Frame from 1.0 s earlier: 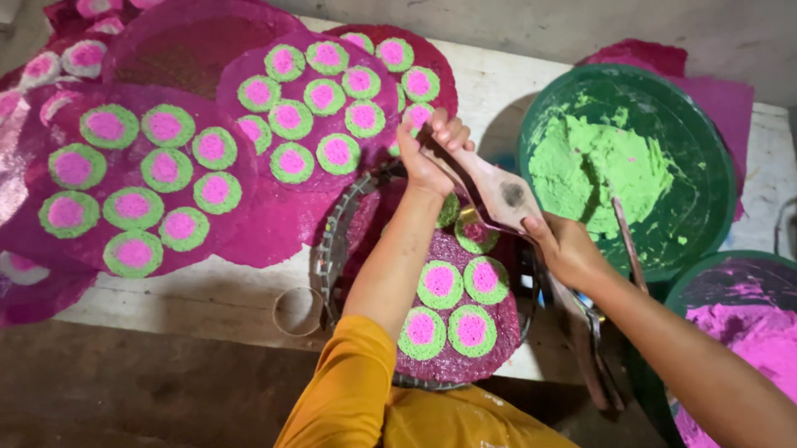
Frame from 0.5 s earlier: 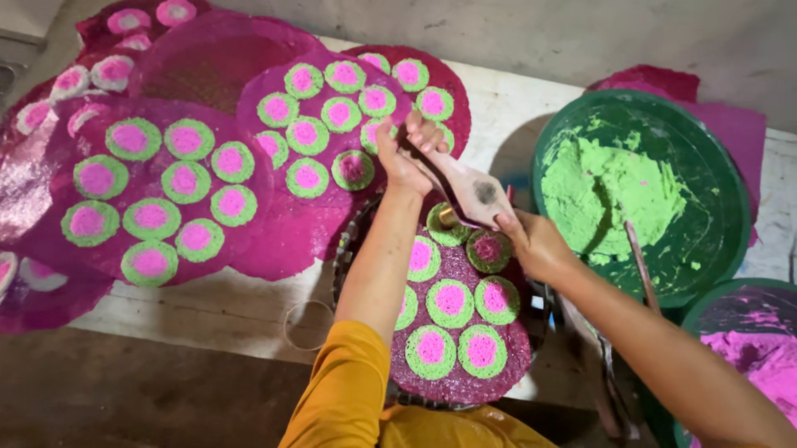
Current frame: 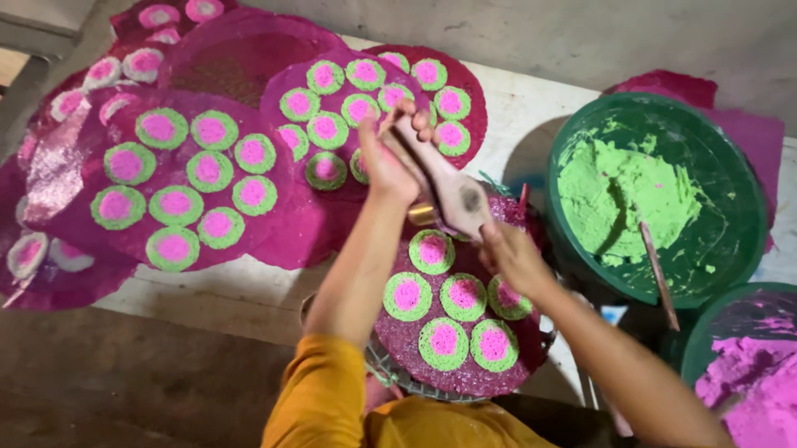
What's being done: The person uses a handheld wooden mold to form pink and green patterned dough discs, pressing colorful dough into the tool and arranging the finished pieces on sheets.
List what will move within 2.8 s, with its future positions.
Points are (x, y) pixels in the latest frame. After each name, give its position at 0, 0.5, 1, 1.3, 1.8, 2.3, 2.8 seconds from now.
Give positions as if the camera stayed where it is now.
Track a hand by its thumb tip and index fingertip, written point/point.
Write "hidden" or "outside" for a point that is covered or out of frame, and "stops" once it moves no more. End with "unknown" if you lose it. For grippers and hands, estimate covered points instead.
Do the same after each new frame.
wooden dough press with brass nozzle: (442, 184) (228, 311) (227, 301) stops
dark red mesh sheet with eight dough discs: (461, 296) (461, 296) (461, 296) (461, 296) (472, 285) (473, 230) (265, 125)
left hand: (380, 112)/(406, 126) (299, 258)/(293, 258) (307, 251)/(293, 227) (364, 237)/(366, 222) (410, 207)/(410, 194) (363, 163)/(354, 157) (141, 97)/(137, 92)
right hand: (488, 221)/(479, 248) (526, 316)/(530, 296) (530, 362)/(541, 352) (535, 357)/(546, 356) (548, 326)/(556, 324) (577, 242)/(585, 250) (333, 88)/(332, 80)

